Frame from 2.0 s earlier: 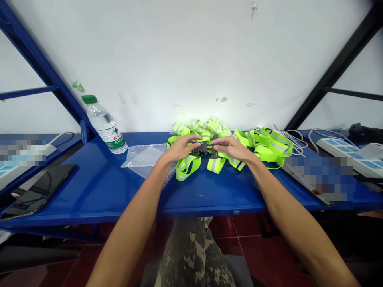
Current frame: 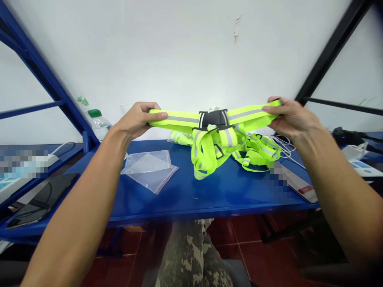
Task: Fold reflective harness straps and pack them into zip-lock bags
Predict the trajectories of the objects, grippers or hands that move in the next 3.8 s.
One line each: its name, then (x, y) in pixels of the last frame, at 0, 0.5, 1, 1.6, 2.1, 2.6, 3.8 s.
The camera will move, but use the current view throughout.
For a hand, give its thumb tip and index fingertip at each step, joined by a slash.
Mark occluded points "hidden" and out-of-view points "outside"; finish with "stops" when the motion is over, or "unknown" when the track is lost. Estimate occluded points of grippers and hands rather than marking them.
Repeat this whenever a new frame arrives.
neon yellow reflective harness with black buckle: (214, 134) (206, 134) (199, 147) (216, 155) (214, 151) (207, 147) (198, 144)
left hand: (170, 117)/(160, 118) (170, 122)/(160, 118) (168, 111)/(162, 99) (198, 159)/(203, 139) (185, 144)/(189, 136) unknown
right hand: (263, 109)/(272, 103) (252, 119)/(257, 114) (239, 148)/(239, 140) (215, 116)/(219, 122) (249, 113)/(251, 115) (239, 121)/(239, 122) (231, 143)/(229, 126)

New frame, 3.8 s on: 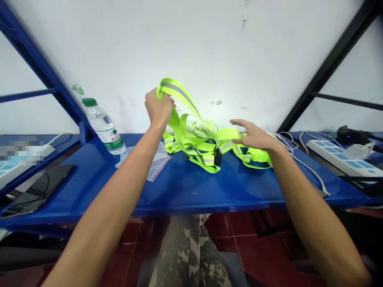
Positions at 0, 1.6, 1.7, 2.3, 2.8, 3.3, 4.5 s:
neon yellow reflective harness with black buckle: (197, 139) (203, 145) (201, 146) (203, 147) (206, 134) (211, 142) (206, 148)
left hand: (172, 93)/(171, 99) (201, 163)/(200, 146) (203, 167)/(204, 145) (205, 148)/(202, 138) (174, 123)/(179, 125) (168, 130)/(174, 127) (202, 108)/(208, 105)
right hand: (232, 138)/(231, 120) (217, 155)/(214, 149) (215, 157)/(216, 158) (226, 134)/(227, 135) (263, 113)/(265, 107) (269, 108)/(274, 113) (192, 147)/(185, 140)

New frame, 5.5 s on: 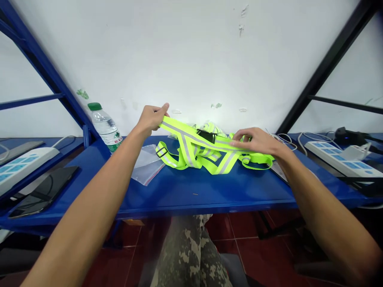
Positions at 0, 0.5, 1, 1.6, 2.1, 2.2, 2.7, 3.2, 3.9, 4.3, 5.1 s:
neon yellow reflective harness with black buckle: (203, 149) (207, 152) (204, 143) (202, 165) (209, 168) (205, 167) (204, 160) (204, 159) (207, 158) (204, 157) (199, 156)
left hand: (169, 105)/(168, 118) (173, 136)/(168, 136) (171, 119)/(165, 120) (171, 184)/(173, 172) (196, 169)/(193, 157) (182, 158)/(176, 151) (201, 175)/(207, 158) (207, 174)/(200, 161) (211, 173)/(204, 168) (211, 163)/(203, 170) (197, 157)/(200, 159)
right hand: (234, 144)/(238, 143) (244, 146)/(241, 155) unknown

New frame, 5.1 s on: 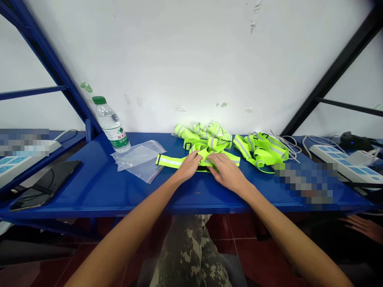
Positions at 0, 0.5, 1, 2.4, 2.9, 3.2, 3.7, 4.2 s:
left hand: (202, 156)/(204, 158) (200, 162)/(203, 159) (179, 163)/(167, 151) (219, 179)/(218, 158) (215, 177)/(222, 167) (215, 178)/(221, 166) (216, 176)/(217, 167) (212, 179)/(201, 166)
right hand: (211, 167)/(205, 159) (206, 170)/(206, 169) (207, 170)/(206, 170) (221, 146)/(226, 152) (207, 129)/(212, 124) (202, 129)/(202, 124) (214, 166)/(213, 164) (213, 176)/(210, 172)

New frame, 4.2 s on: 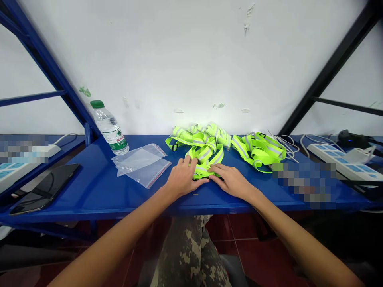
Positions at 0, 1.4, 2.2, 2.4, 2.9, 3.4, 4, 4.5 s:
left hand: (210, 180)/(199, 167) (206, 175)/(207, 162) (203, 174)/(206, 161) (204, 172)/(207, 160) (205, 164)/(204, 157) (207, 159)/(205, 157) (215, 161)/(212, 159) (213, 165)/(212, 160)
right hand: (211, 177)/(208, 173) (212, 173)/(212, 168) (211, 170)/(210, 169) (210, 170)/(212, 170) (208, 165)/(217, 169) (207, 160)/(215, 159) (215, 158)/(217, 157) (179, 148)/(176, 141)

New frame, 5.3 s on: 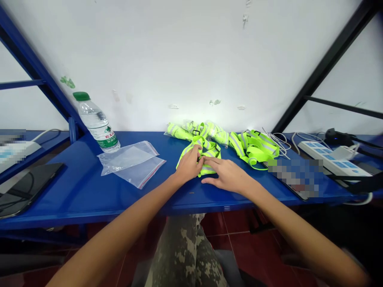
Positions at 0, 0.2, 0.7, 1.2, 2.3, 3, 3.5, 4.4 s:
neon yellow reflective harness with black buckle: (202, 156) (204, 156) (202, 155) (198, 156) (198, 154) (197, 154) (196, 154) (191, 159)
left hand: (203, 158)/(204, 150) (201, 156)/(201, 151) (198, 153)/(197, 150) (192, 148)/(191, 150) (200, 156)/(198, 154) (195, 148)/(193, 145) (189, 141)/(187, 143) (189, 150)/(188, 146)
right hand: (202, 181)/(201, 167) (204, 175)/(202, 166) (207, 165)/(202, 159) (203, 155)/(202, 160) (202, 151)/(204, 159) (197, 168)/(199, 160) (194, 154)/(204, 159) (192, 165)/(194, 158)

